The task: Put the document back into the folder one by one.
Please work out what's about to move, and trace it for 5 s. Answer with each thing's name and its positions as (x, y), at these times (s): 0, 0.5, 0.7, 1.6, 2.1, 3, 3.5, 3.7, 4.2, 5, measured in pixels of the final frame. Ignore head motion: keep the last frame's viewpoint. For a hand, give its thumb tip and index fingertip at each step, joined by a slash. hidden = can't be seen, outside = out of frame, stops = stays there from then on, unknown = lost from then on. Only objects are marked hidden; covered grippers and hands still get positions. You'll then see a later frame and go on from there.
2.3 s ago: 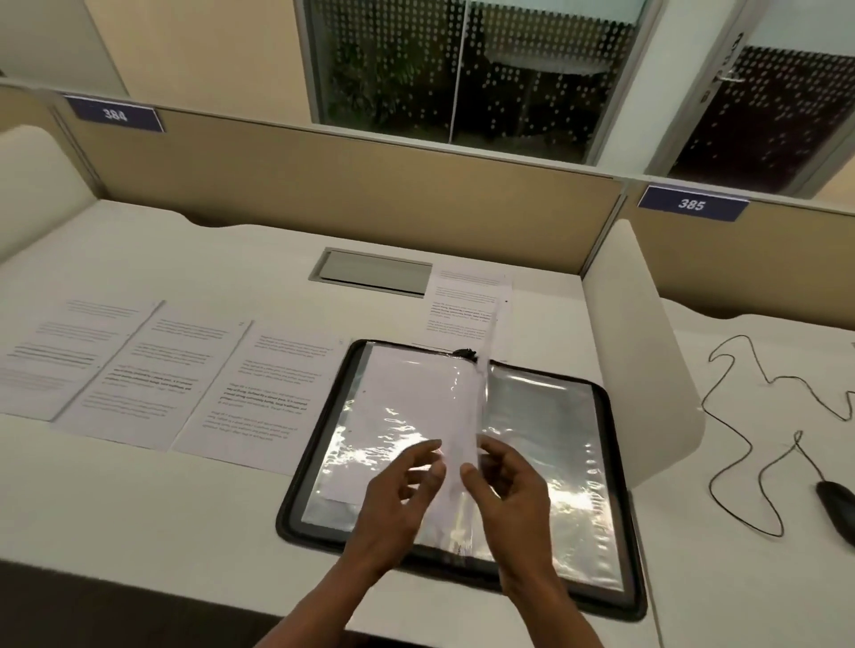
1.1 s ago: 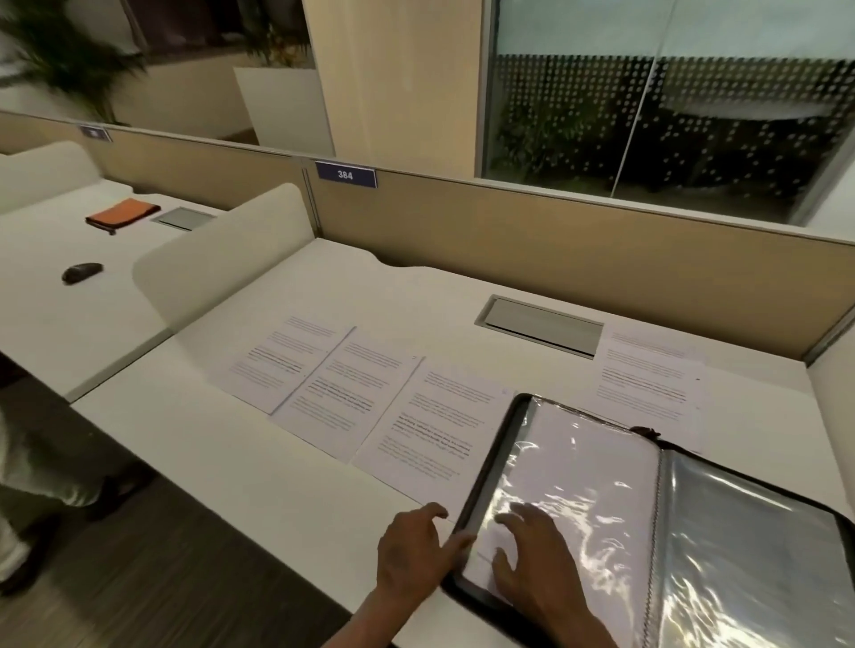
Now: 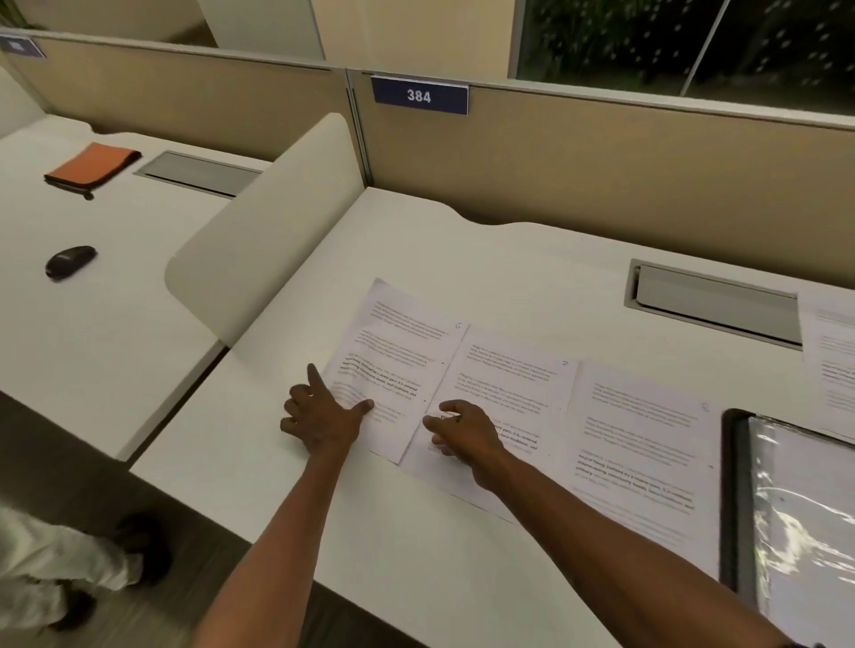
printed paper sheet: (390, 370) (388, 358) (426, 337) (818, 603) outside outside outside outside outside outside
black zip folder with plastic sleeves: (795, 534) (795, 534) (795, 534) (795, 534) (795, 534) (811, 559) (832, 568) (845, 578) outside outside
left hand: (368, 404)/(305, 371) (346, 386)/(340, 372) (383, 387)/(377, 370) (763, 640)/(754, 589) outside outside outside outside outside outside
right hand: (424, 419)/(438, 408) (449, 414)/(456, 412) (499, 397)/(500, 409) outside outside outside outside outside outside outside

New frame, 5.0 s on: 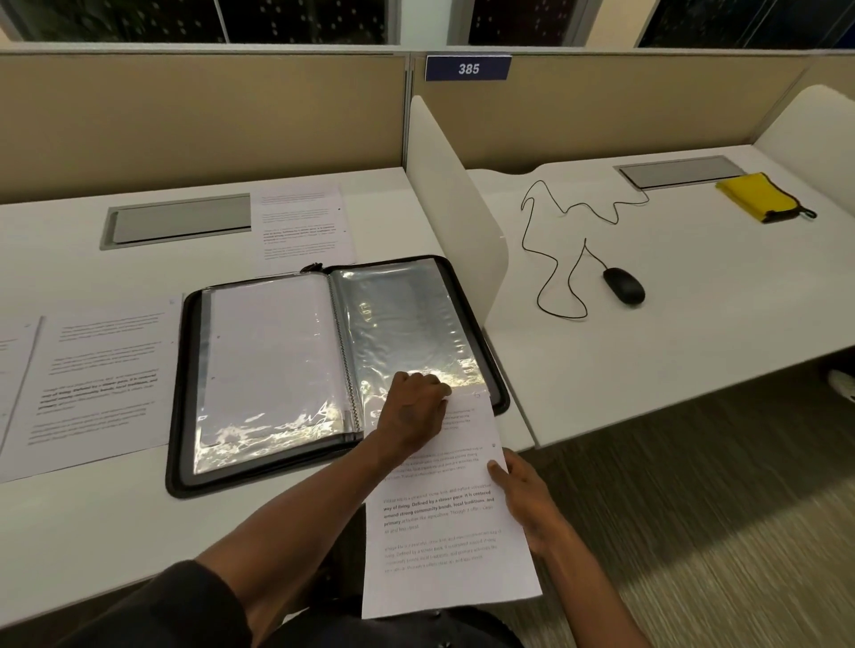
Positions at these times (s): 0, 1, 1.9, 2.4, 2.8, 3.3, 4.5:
printed paper sheet: (448, 501) (442, 442) (440, 411) (428, 390) (418, 368) (403, 339) (396, 322)
left hand: (442, 395)/(446, 394) (388, 474)/(365, 451) (413, 431)/(403, 411) (412, 402)/(410, 405) (412, 400)/(414, 400) (404, 396)/(409, 389) (401, 397)/(402, 384)
right hand: (490, 462)/(479, 455) (491, 438)/(489, 434) (505, 438)/(516, 412) (435, 441)/(431, 411) (418, 417)/(412, 388) (401, 404)/(398, 399) (447, 363)/(466, 349)

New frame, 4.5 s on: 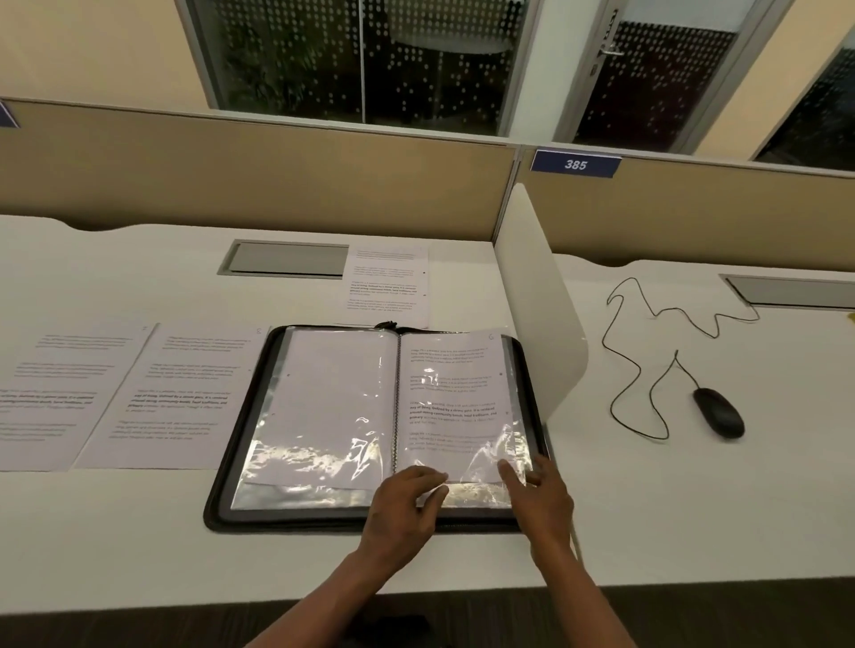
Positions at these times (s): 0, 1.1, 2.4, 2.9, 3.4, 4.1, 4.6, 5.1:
printed paper sheet: (457, 405) (328, 390) (332, 407) stops
printed paper sheet: (60, 393) (60, 393) (43, 393) (16, 398) (151, 396) (399, 456) (474, 603) (491, 614)
black zip folder with plastic sleeves: (395, 422) (399, 435) (378, 419) (378, 419) (378, 419) (378, 419) (387, 424) (394, 428)
left hand: (445, 487)/(448, 473) (286, 482)/(286, 472) (25, 445)/outside outside (45, 441)/(57, 448) (277, 424)/(307, 427) unknown
right hand: (501, 462)/(524, 450) (333, 490)/(349, 451) (85, 458)/(109, 428) (56, 416)/(88, 428) (161, 427)/(173, 405) (424, 487)/(427, 477) (509, 626)/(489, 601) unknown

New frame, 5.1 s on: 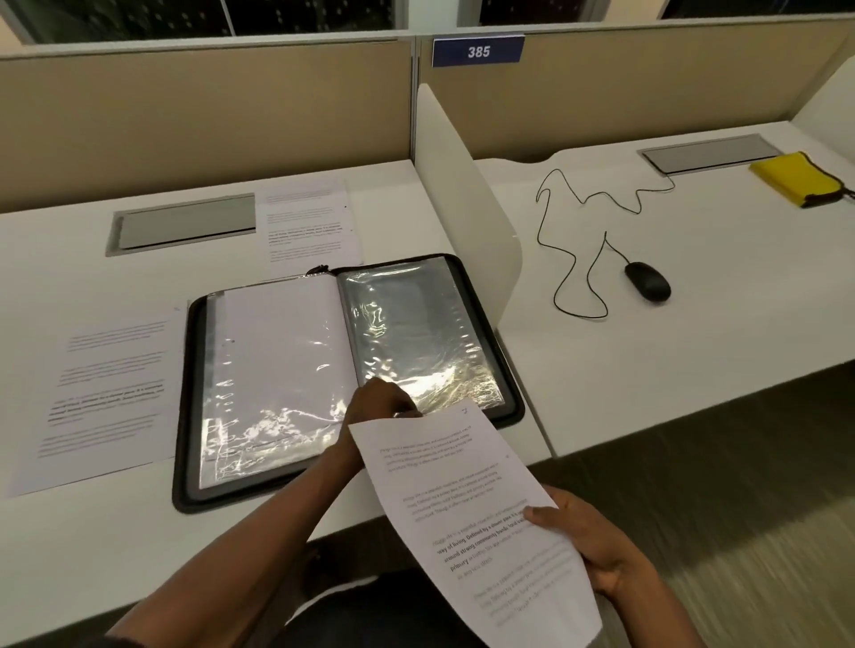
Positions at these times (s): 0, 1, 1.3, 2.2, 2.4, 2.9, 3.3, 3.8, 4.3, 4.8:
printed paper sheet: (466, 503) (515, 518) (509, 520) (514, 500) (510, 497) (495, 487) (477, 481) (465, 478) (449, 451) (440, 449)
left hand: (420, 414)/(414, 416) (428, 416)/(421, 416) (425, 417)/(423, 417) (431, 428)/(432, 423) (433, 434)/(432, 422) (419, 442)/(430, 411) (410, 451)/(431, 415) (414, 449)/(417, 422) (409, 437)/(405, 413) (403, 423)/(406, 417)

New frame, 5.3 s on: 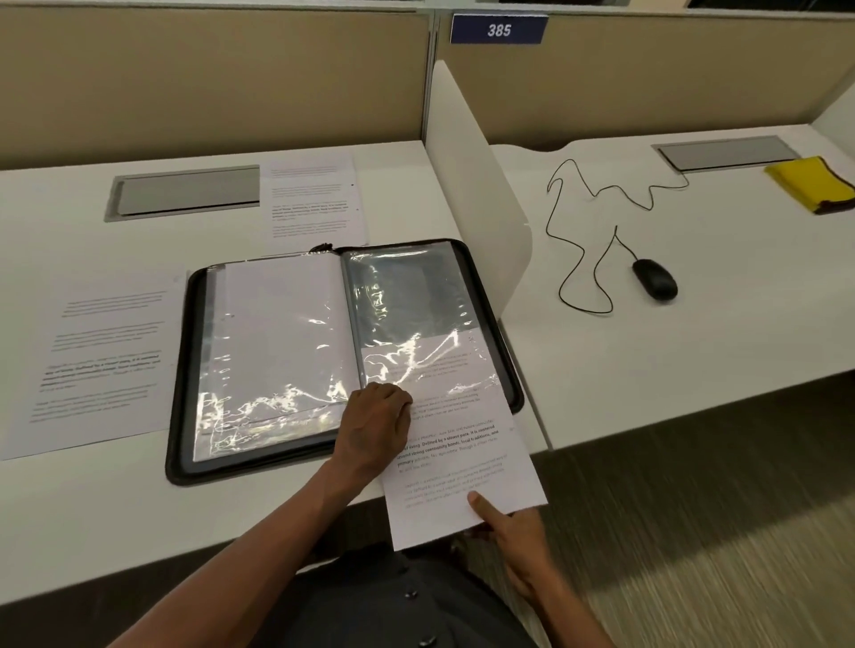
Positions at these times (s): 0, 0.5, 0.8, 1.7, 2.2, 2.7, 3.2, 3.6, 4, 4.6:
printed paper sheet: (449, 434) (424, 371) (423, 366) (400, 319) (401, 313) (403, 315) (389, 306) (270, 315) (273, 343) (273, 343)
printed paper sheet: (101, 361) (101, 361) (101, 361) (101, 361) (101, 361) (101, 361) (101, 361) (101, 361) (113, 362) (52, 371)
left hand: (405, 407)/(405, 408) (405, 408)/(405, 408) (402, 406)/(405, 405) (396, 397)/(397, 403) (393, 400)/(393, 403) (389, 399)/(391, 399) (360, 377)/(362, 369) (191, 355)/(194, 347) (96, 409)/(32, 409) (26, 407)/outside
right hand: (464, 495)/(485, 473) (439, 423)/(462, 400) (443, 403)/(455, 394) (411, 370)/(401, 366) (415, 348)/(393, 348) (495, 369)/(487, 375) (423, 330)/(424, 322) (218, 378)/(208, 374) (177, 431)/(204, 425) (191, 409)/(225, 370)

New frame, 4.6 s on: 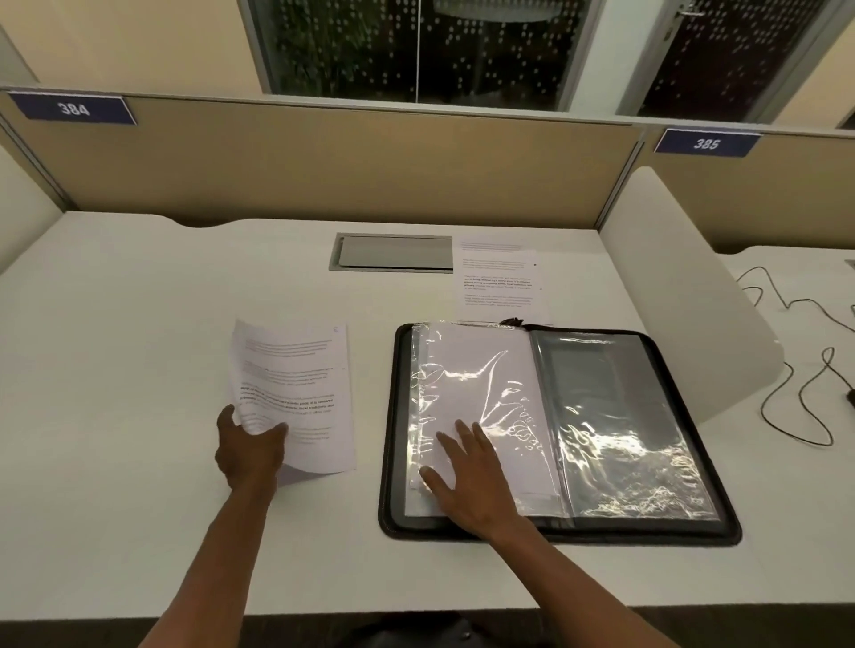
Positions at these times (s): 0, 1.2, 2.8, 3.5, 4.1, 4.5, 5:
printed paper sheet: (294, 395) (587, 483) outside outside outside outside (692, 625)
left hand: (285, 427)/(233, 410) (565, 512)/(531, 470) (630, 502)/(629, 504) (654, 537)/(648, 502) (608, 525)/(630, 504) (633, 532)/(626, 524) (609, 534)/(621, 509)
right hand: (425, 464)/(441, 429) (624, 537)/(618, 514) outside outside outside outside (756, 609)/(756, 578)

